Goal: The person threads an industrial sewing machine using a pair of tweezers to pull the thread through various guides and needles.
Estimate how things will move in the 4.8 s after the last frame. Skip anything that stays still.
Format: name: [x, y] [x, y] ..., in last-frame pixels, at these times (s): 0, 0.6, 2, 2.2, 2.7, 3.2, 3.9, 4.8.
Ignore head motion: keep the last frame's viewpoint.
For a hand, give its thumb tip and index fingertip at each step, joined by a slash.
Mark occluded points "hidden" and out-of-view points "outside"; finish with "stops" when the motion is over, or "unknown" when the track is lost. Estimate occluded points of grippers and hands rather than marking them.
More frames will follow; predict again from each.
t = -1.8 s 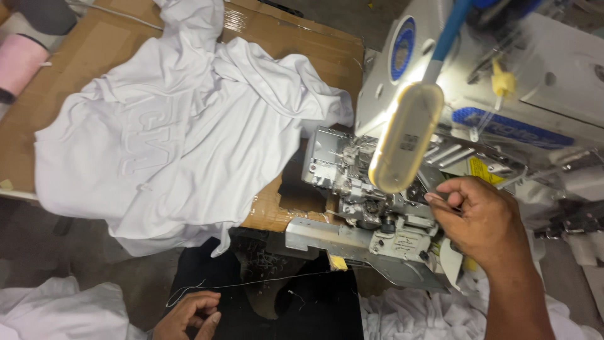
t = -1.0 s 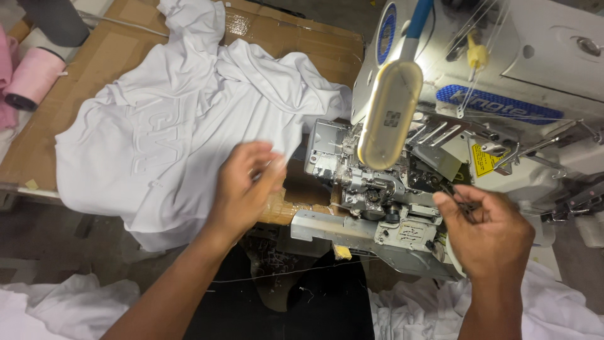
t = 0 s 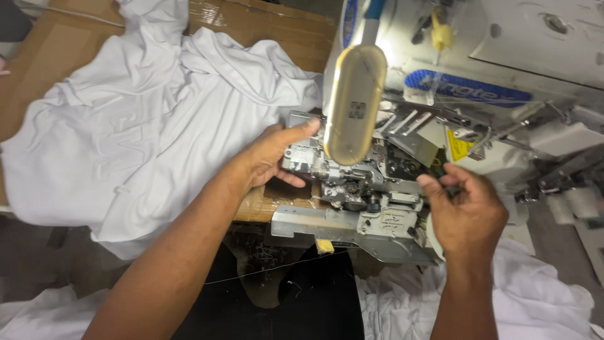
curved metal tweezers: [442, 179] [438, 167] [490, 233] [531, 280] [496, 242] [500, 242] [503, 225] [494, 222]
white sewing thread: hidden hidden [477, 209] [477, 209] [469, 216] [474, 211] [490, 204] [484, 202]
small hinged metal machine cover: [286, 147] [271, 142] hidden hidden hidden hidden hidden hidden
left hand: [316, 122]/[302, 116] [247, 129]/[262, 125] [318, 288]/[321, 275] [293, 295]/[296, 282] [266, 301]/[268, 289] [265, 301]/[267, 290] [254, 307]/[255, 290] [243, 313]/[243, 313]
right hand: [426, 180]/[447, 169] [426, 157]/[432, 152] [475, 218]/[485, 215] [513, 244]/[493, 247] [469, 227]/[471, 227] [467, 227]/[475, 230] [502, 234]/[517, 224] [497, 226]/[503, 218]

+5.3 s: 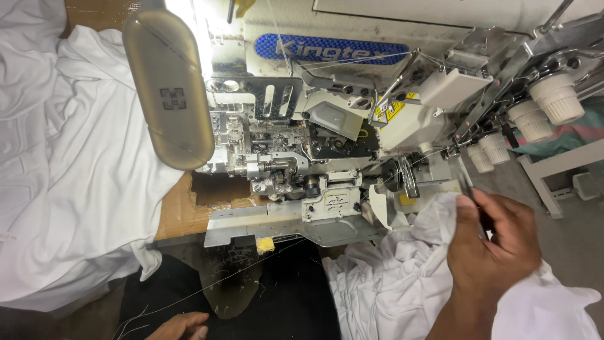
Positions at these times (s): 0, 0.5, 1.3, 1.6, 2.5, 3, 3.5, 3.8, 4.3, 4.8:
curved metal tweezers: [466, 183] [435, 206] hidden hidden [460, 256] [436, 275] [470, 308] [464, 303] [466, 248] [445, 260]
white sewing thread: [425, 159] [420, 175] [419, 237] [418, 230] [397, 270] [391, 252] [423, 262] [420, 283] [388, 257] [371, 241]
left hand: [204, 330]/[206, 313] [230, 323]/[233, 309] [350, 215]/[341, 187] [395, 191]/[385, 163] [386, 277]/[391, 277] [386, 270]/[368, 293] [392, 273]/[418, 256] [409, 289]/[409, 284] [378, 269]/[376, 258] [355, 243]/[362, 265]
right hand: [460, 195]/[475, 191] [439, 217]/[446, 209] [422, 273]/[422, 256] [418, 257]/[422, 245] [428, 263]/[420, 258] [399, 253]/[396, 249] [434, 272]/[434, 270] [422, 272]/[423, 276] [405, 246]/[415, 243] [448, 270]/[421, 243]

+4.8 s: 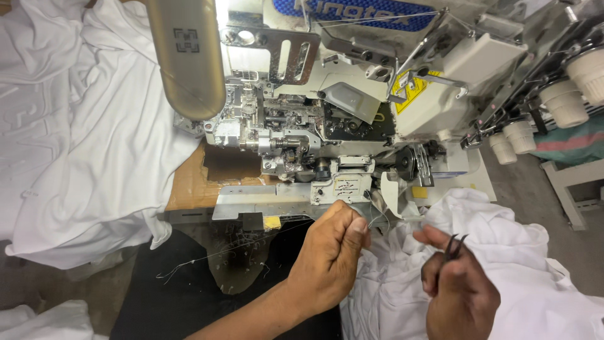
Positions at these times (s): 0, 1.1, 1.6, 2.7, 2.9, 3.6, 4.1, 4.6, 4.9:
curved metal tweezers: [453, 248] [388, 250] [382, 252] [451, 222] [472, 184] [458, 164] stops
white sewing thread: [377, 218] [377, 220] [372, 222] [444, 207] [463, 168] [448, 149] stops
left hand: [361, 221]/[366, 245] [366, 236]/[369, 236] [356, 229]/[366, 244] [360, 244]/[369, 255] [339, 272]/[345, 281] [252, 280]/[259, 290] stops
right hand: [455, 257]/[429, 231] [395, 270]/[397, 255] [385, 264]/[388, 251] [456, 231]/[459, 225] [474, 197]/[482, 190] [460, 177]/[467, 170] stops

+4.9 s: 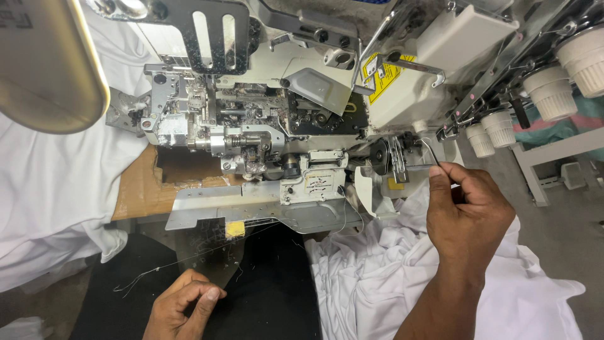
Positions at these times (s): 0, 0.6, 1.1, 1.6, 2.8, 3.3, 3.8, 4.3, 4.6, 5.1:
curved metal tweezers: [433, 155] [435, 156] [435, 157] [431, 156] [431, 156] [431, 162] [438, 168] [469, 173] [430, 175] [425, 160]
white sewing thread: [423, 140] [426, 141] [426, 142] [422, 140] [423, 142] [421, 149] [429, 155] [452, 151] [423, 151] [418, 144]
right hand: [437, 170]/[441, 163] [437, 170]/[444, 162] [439, 171]/[445, 162] [434, 170]/[439, 161] [436, 170]/[442, 161] [433, 177]/[443, 167] [439, 181]/[450, 173] [462, 190]/[477, 184] [431, 189]/[443, 185] [426, 172]/[434, 167]

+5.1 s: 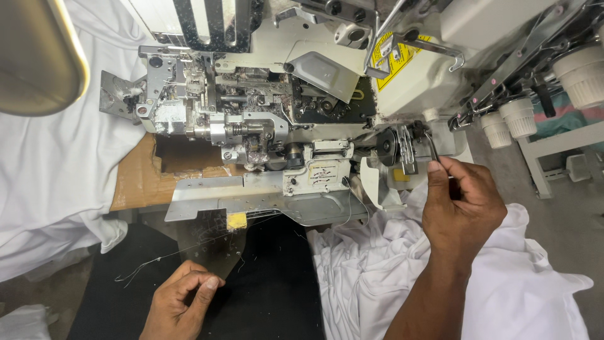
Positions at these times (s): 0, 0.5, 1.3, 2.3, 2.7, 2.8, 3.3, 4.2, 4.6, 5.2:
curved metal tweezers: [433, 150] [433, 161] [418, 182] [420, 170] [428, 156] [429, 153] [426, 149] [424, 151] [427, 161] [428, 170]
white sewing thread: [427, 133] [425, 142] [415, 159] [415, 145] [422, 136] [423, 134] [422, 134] [421, 135] [422, 139] [420, 151]
left hand: [216, 281]/[226, 287] [217, 281]/[227, 287] [227, 276]/[238, 283] [220, 278]/[227, 286] [220, 278]/[226, 284] [220, 278]/[225, 283] [220, 278]/[227, 284] [220, 276]/[228, 283] [225, 275]/[233, 281] [411, 181]/[410, 183]
right hand: [434, 163]/[443, 158] [434, 175]/[442, 170] [425, 199]/[427, 189] [426, 184]/[429, 177] [431, 169]/[434, 162] [432, 167]/[433, 161] [429, 162]/[429, 157] [430, 162]/[425, 160] [433, 175]/[428, 175] [435, 179]/[433, 169]

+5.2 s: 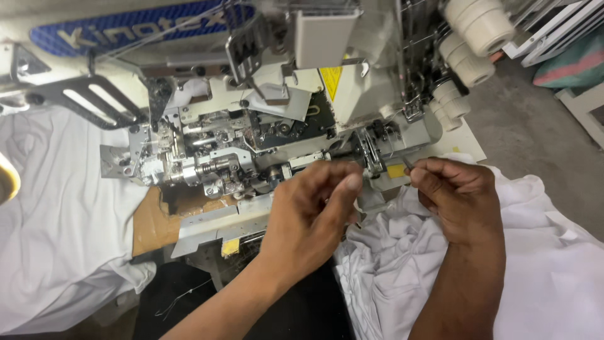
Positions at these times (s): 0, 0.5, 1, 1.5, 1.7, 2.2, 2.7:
curved metal tweezers: [407, 163] [395, 165] [394, 172] [390, 173] [394, 175] [398, 179] [393, 181]
white sewing thread: [394, 146] [386, 146] [381, 150] [378, 151] [379, 153] [380, 165] [383, 174]
left hand: [356, 183]/[365, 184] [391, 157]/[393, 168] [381, 165]/[381, 168] [381, 168]/[380, 170] [381, 169]/[381, 168] [380, 170]/[375, 165] [381, 174]/[377, 168]
right hand: [414, 171]/[413, 161] [406, 178]/[404, 167] [406, 185]/[404, 175] [400, 189]/[402, 177] [400, 189]/[403, 177] [404, 191]/[407, 182] [400, 192]/[400, 186]

